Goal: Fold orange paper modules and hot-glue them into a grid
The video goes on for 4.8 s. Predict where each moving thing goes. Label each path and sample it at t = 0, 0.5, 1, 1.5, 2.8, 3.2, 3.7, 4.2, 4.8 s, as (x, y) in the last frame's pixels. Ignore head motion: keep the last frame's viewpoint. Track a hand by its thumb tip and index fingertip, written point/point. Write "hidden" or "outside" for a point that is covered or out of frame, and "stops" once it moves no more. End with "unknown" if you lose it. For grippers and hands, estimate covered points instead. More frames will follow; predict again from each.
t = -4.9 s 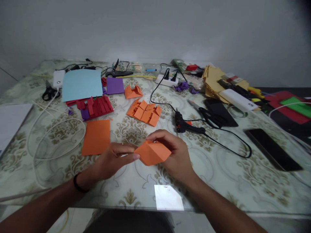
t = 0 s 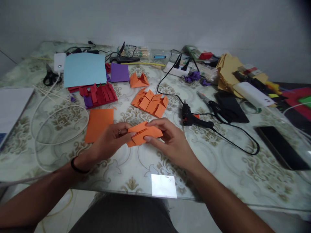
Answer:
folded orange paper module: (143, 134) (141, 136) (141, 140) (137, 151) (141, 146) (143, 143) (142, 146) (142, 134) (143, 143)
left hand: (137, 132)/(131, 139) (139, 137)/(131, 142) (139, 137)/(126, 145) (141, 142)/(136, 146) (140, 142)/(137, 145) (139, 144)/(138, 143) (138, 139)/(137, 142) (134, 130)/(132, 137) (136, 138)/(134, 143)
right hand: (144, 137)/(146, 127) (143, 134)/(145, 137) (145, 132)/(148, 141) (141, 139)/(143, 145) (141, 138)/(144, 143) stops

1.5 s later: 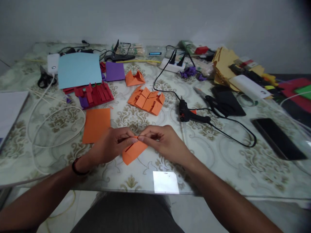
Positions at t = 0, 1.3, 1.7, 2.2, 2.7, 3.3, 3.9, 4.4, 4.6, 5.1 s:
folded orange paper module: (135, 150) (138, 144) (139, 141) (140, 144) (139, 132) (140, 141) (142, 141) (141, 142) stops
left hand: (137, 140)/(134, 144) (137, 140)/(134, 144) (136, 142)/(135, 141) (135, 138)/(134, 141) (130, 128)/(128, 135) (133, 137)/(131, 142) (129, 136)/(135, 138) (130, 134)/(133, 133) (130, 135)/(132, 136) (134, 136)/(134, 140)
right hand: (137, 138)/(140, 143) (137, 137)/(141, 141) stops

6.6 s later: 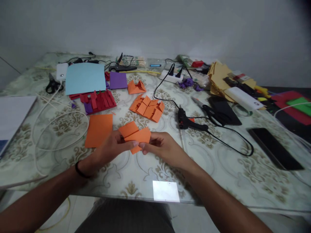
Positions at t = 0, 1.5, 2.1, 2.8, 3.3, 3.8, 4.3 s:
folded orange paper module: (136, 137) (133, 146) (131, 154) (132, 137) (134, 137) (136, 147) (138, 143)
left hand: (139, 143)/(137, 145) (137, 143)/(135, 138) (135, 146)/(129, 155) (133, 138)/(137, 125) (132, 138)/(135, 131) (136, 138)/(138, 136) (136, 138)/(136, 133)
right hand: (136, 146)/(141, 148) (139, 141)/(138, 137) (138, 146)/(139, 152) (141, 142)/(138, 134) (142, 142)/(138, 134) (143, 136)/(139, 136) (143, 136)/(143, 135)

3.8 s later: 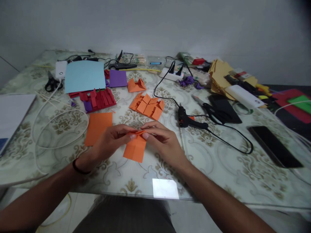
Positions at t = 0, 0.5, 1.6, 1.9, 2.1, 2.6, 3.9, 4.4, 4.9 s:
left hand: (135, 136)/(138, 134) (135, 136)/(136, 131) (136, 139)/(130, 138) (137, 138)/(130, 138) (138, 136)/(124, 139) (137, 138)/(132, 129) (139, 143)/(135, 147) unknown
right hand: (142, 134)/(139, 134) (143, 134)/(143, 133) (137, 138)/(145, 139) (137, 138)/(141, 137) (138, 137)/(145, 139) (139, 135)/(146, 127) (136, 139)/(144, 148) (136, 138)/(143, 147) unknown

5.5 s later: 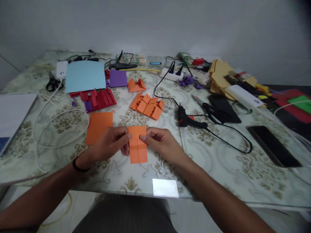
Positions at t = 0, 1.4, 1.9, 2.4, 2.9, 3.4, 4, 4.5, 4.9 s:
folded orange paper module: (138, 144) (136, 147) (135, 151) (136, 145) (131, 148) (131, 157) (136, 139) (136, 135) (137, 141)
right hand: (137, 138)/(144, 144) (137, 136)/(143, 144) (136, 137)/(137, 139) (139, 133)/(139, 129) (135, 140)/(141, 146) (135, 143)/(135, 142) (138, 138)/(141, 126) (139, 144)/(133, 134) (142, 143)/(134, 137)

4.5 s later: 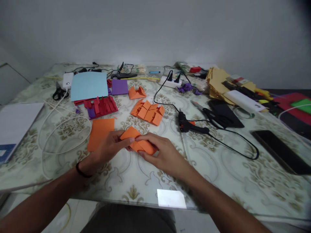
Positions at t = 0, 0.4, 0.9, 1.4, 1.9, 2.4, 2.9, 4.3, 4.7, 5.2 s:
folded orange paper module: (137, 141) (139, 147) (139, 147) (136, 148) (139, 145) (143, 141) (138, 145) (137, 148) (140, 143) (140, 143)
left hand: (136, 140)/(134, 143) (137, 145)/(133, 151) (135, 147)/(136, 140) (131, 145)/(134, 139) (135, 146)/(137, 140) (135, 144)/(136, 135) (137, 148)/(143, 135) (131, 147)/(136, 140) (131, 143)/(139, 139) (129, 144)/(144, 138)
right hand: (140, 150)/(135, 140) (144, 149)/(136, 143) (141, 147)/(137, 145) (141, 147)/(138, 142) (142, 145)/(140, 143) (143, 143)/(149, 127) (144, 141)/(143, 135) (137, 144)/(138, 135) (143, 144)/(145, 133) (143, 142)/(143, 130)

